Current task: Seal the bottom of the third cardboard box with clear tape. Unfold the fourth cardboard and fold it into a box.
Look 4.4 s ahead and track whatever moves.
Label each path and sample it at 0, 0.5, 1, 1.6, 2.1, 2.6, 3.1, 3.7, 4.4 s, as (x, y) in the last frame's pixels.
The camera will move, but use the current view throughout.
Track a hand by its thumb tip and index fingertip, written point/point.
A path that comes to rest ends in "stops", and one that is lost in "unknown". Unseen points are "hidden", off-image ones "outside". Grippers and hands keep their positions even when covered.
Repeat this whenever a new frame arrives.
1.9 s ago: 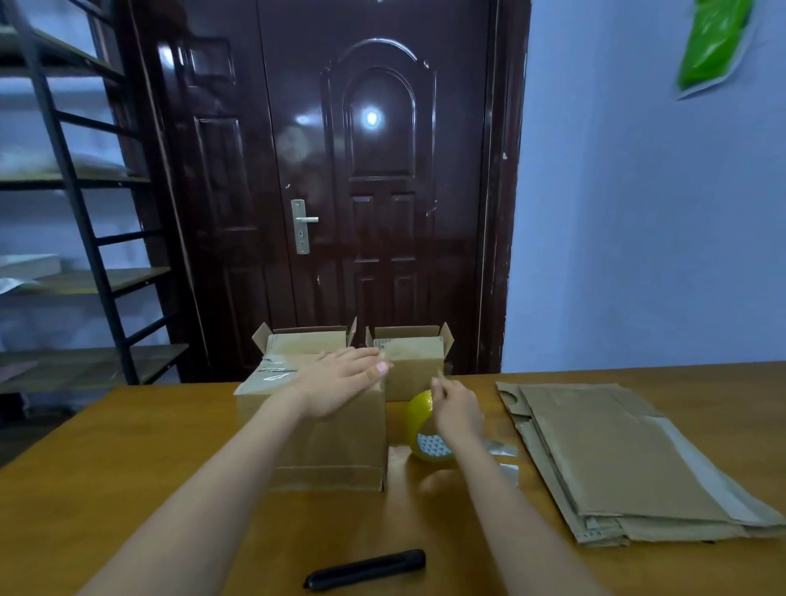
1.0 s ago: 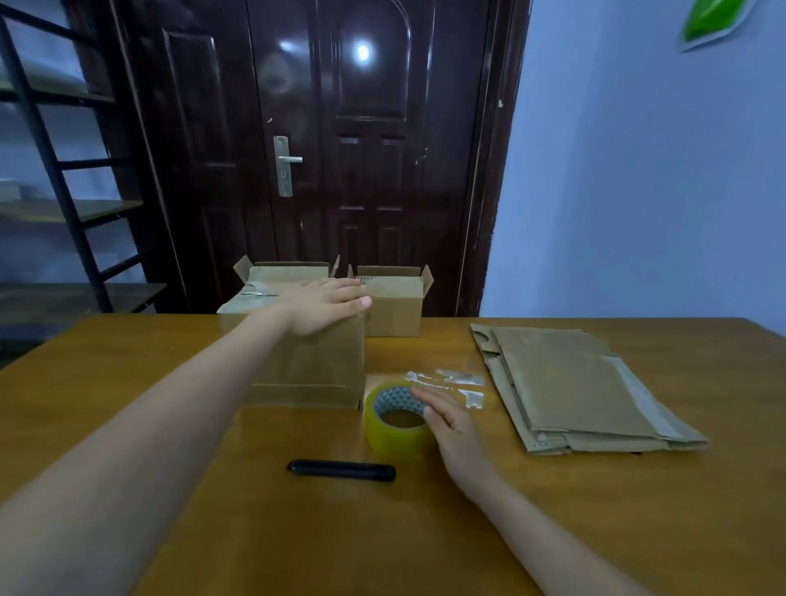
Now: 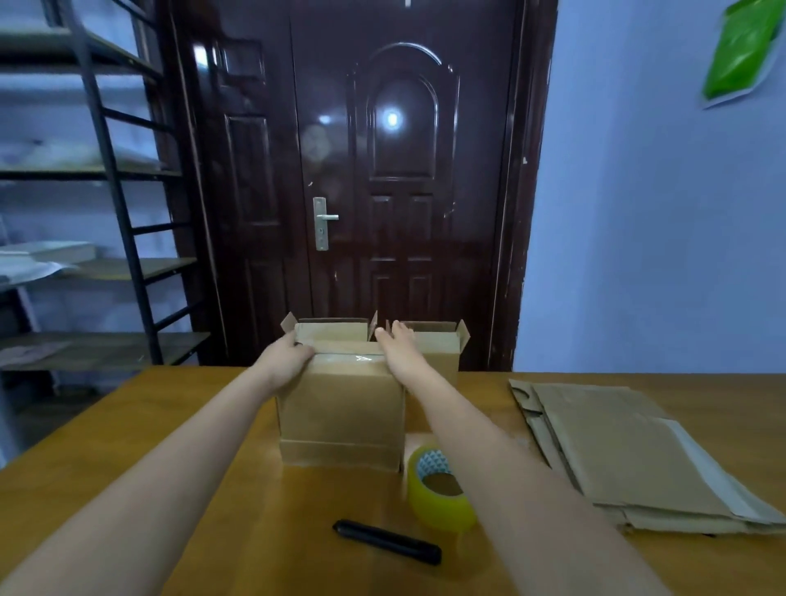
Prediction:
brown cardboard box: (341, 406) (342, 403) (352, 378) (345, 334) (330, 390) (315, 379) stops
left hand: (315, 342)/(306, 328) (305, 346)/(315, 350) (282, 314)/(308, 330) (288, 350)/(282, 323) (287, 412)/(274, 380) (280, 399)/(258, 368) (294, 439)/(289, 423) (540, 422)/(535, 396) (601, 436)/(584, 434)
right hand: (379, 325)/(395, 317) (386, 341)/(404, 337) (421, 309)/(415, 349) (407, 345)/(413, 298) (378, 392)/(382, 366) (360, 382)/(367, 362) (437, 393)/(430, 370) (651, 425)/(640, 419) (701, 463)/(711, 474)

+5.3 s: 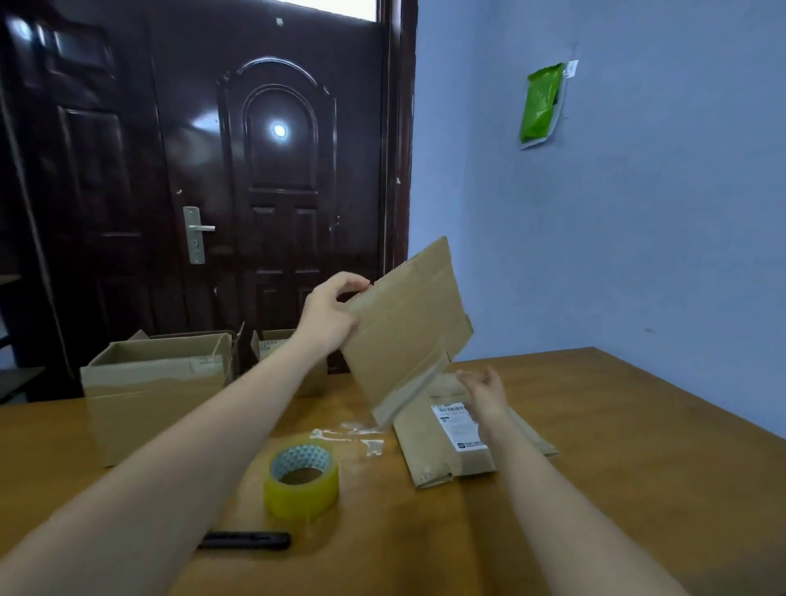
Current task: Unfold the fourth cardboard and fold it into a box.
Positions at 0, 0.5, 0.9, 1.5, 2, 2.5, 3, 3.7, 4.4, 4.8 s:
brown cardboard box blank: (408, 332) (310, 357) (318, 352) (304, 376) (307, 379) (294, 376) (302, 375) (308, 375) stops
left hand: (348, 324)/(372, 290) (245, 304)/(285, 266) (248, 325)/(231, 295) (250, 362)/(237, 336) (260, 367)/(257, 351) (247, 349)/(237, 331) (263, 348)/(247, 322) (267, 352)/(265, 327) (253, 339)/(277, 333) (265, 347)/(284, 342)
right hand: (457, 372)/(479, 365) (394, 329)/(391, 321) (396, 330)/(389, 324) (373, 352)/(369, 342) (363, 348)/(360, 347) (381, 327)/(367, 323) (369, 321)/(363, 309) (358, 324)/(347, 331) (360, 324)/(354, 338) (356, 318)/(342, 316)

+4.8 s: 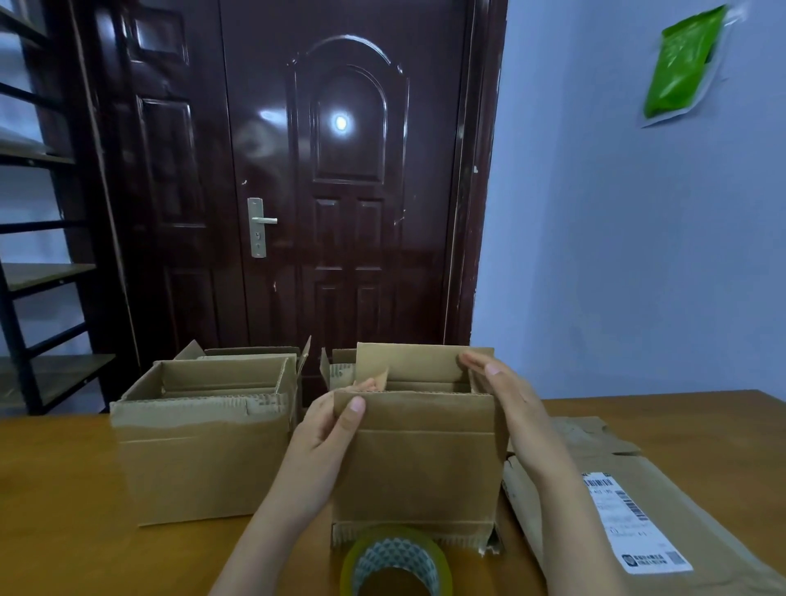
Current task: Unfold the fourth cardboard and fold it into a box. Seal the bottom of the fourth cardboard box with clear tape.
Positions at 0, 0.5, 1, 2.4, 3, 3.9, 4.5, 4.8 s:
yellowish roll of clear tape: (395, 568) (395, 568) (395, 568) (395, 568) (395, 568) (387, 566) (435, 577) (471, 505)
brown cardboard box blank: (418, 445) (416, 447) (407, 445) (408, 465) (411, 474) (427, 508) stops
left hand: (357, 399)/(380, 387) (369, 396)/(376, 386) (352, 400)/(344, 380) (353, 402)/(369, 393) (362, 390)/(358, 356) outside outside (427, 509)/(425, 547)
right hand: (488, 358)/(458, 349) (482, 372)/(451, 369) (469, 371)/(478, 347) (461, 391)/(458, 400) (473, 365)/(459, 363) outside outside (489, 523)/(512, 525)

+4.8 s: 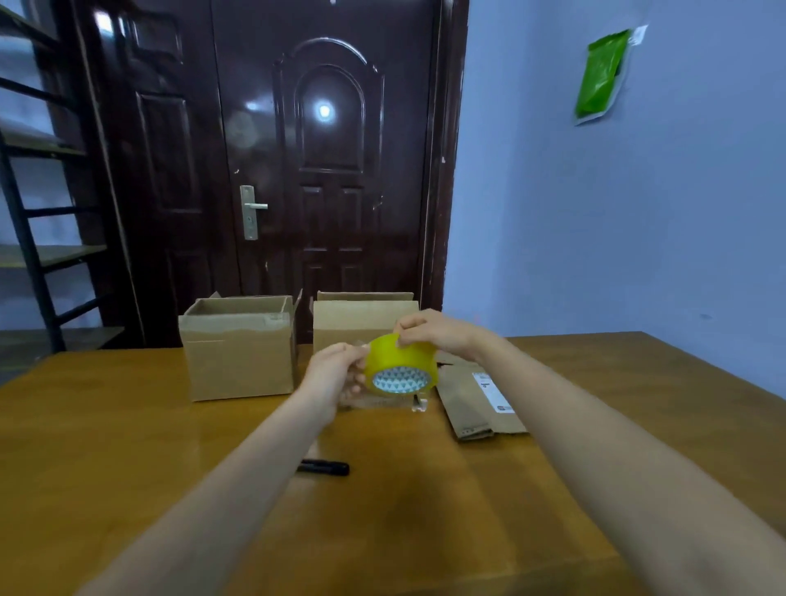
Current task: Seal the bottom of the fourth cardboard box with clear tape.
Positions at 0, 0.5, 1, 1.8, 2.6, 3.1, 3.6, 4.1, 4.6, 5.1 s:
yellowish roll of clear tape: (400, 365) (416, 270) (453, 255) (488, 301) (484, 312) (442, 292) (420, 329) (436, 323) (472, 332) (466, 338)
brown cardboard box blank: (360, 326) (360, 326) (360, 326) (360, 326) (372, 340) (371, 348) (374, 356) stops
left hand: (367, 346)/(364, 358) (356, 197)/(356, 197) (309, 198)/(307, 197) (318, 273)/(320, 283) (335, 293)/(329, 304) (328, 293)/(329, 307) (323, 298)/(324, 309) (323, 300)/(329, 311) (328, 305)/(334, 311) (318, 308)/(328, 312)
right hand: (394, 344)/(407, 347) (417, 204)/(429, 243) (456, 201)/(463, 231) (451, 270)/(479, 276) (450, 278)/(477, 286) (430, 248)/(443, 269) (413, 284)/(412, 307) (433, 283)/(431, 304) (436, 294)/(459, 310) (428, 306)/(450, 315)

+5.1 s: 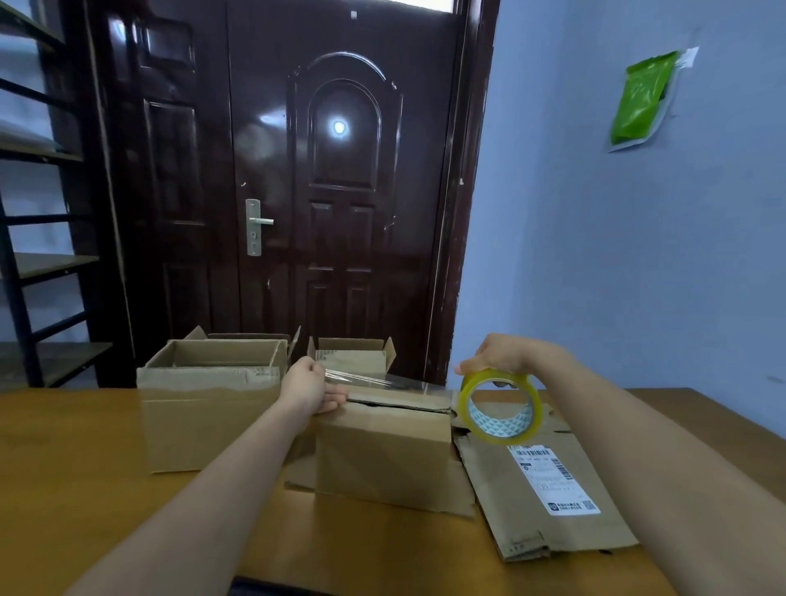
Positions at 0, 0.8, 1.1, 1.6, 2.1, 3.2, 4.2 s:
yellowish roll of clear tape: (499, 407) (494, 427) (492, 431) (491, 428) (490, 431) (488, 446) (486, 451)
brown cardboard box blank: (383, 449) (386, 450) (386, 451) (385, 449) (384, 449) (385, 449) (376, 484)
left hand: (316, 363)/(327, 368) (317, 364)/(329, 372) (317, 370)/(328, 381) (319, 379)/(327, 389) (318, 389)/(327, 396) (324, 416)/(334, 440) (401, 418)/(395, 387)
right hand: (453, 368)/(482, 382) (451, 391)/(473, 402) (448, 397)/(468, 411) (448, 394)/(469, 406) (448, 395)/(468, 408) (455, 399)/(479, 419) (452, 402)/(480, 422)

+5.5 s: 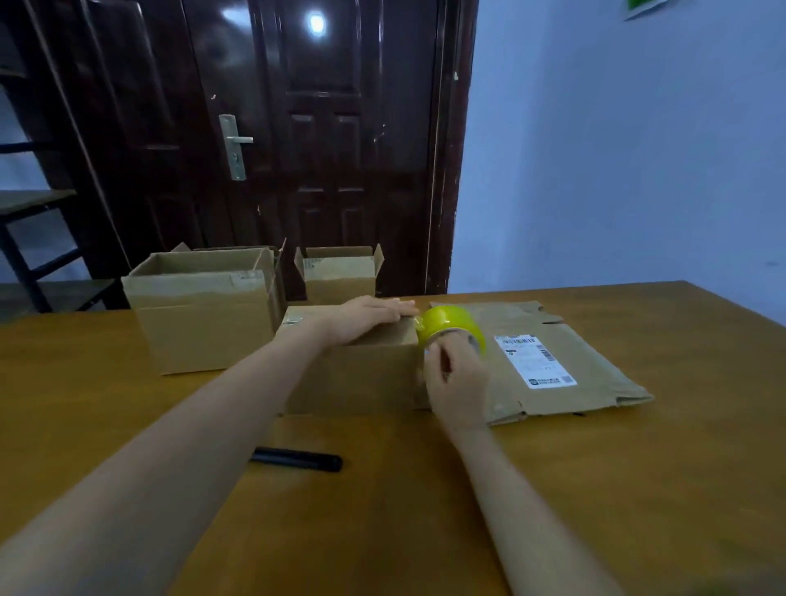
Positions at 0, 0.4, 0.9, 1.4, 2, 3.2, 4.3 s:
black utility knife: (296, 458) (288, 460) (406, 319) (452, 310) (486, 324) (461, 333) (351, 466)
left hand: (398, 313)/(422, 311) (398, 296)/(412, 308) (381, 290)/(401, 301) (404, 306)/(422, 308) (404, 303)/(435, 317) stops
right hand: (440, 338)/(436, 357) (289, 456)/(292, 430) (405, 345)/(407, 337) (456, 325)/(454, 342) (474, 315)/(477, 315) (454, 323)/(450, 327) (343, 453)/(359, 446)

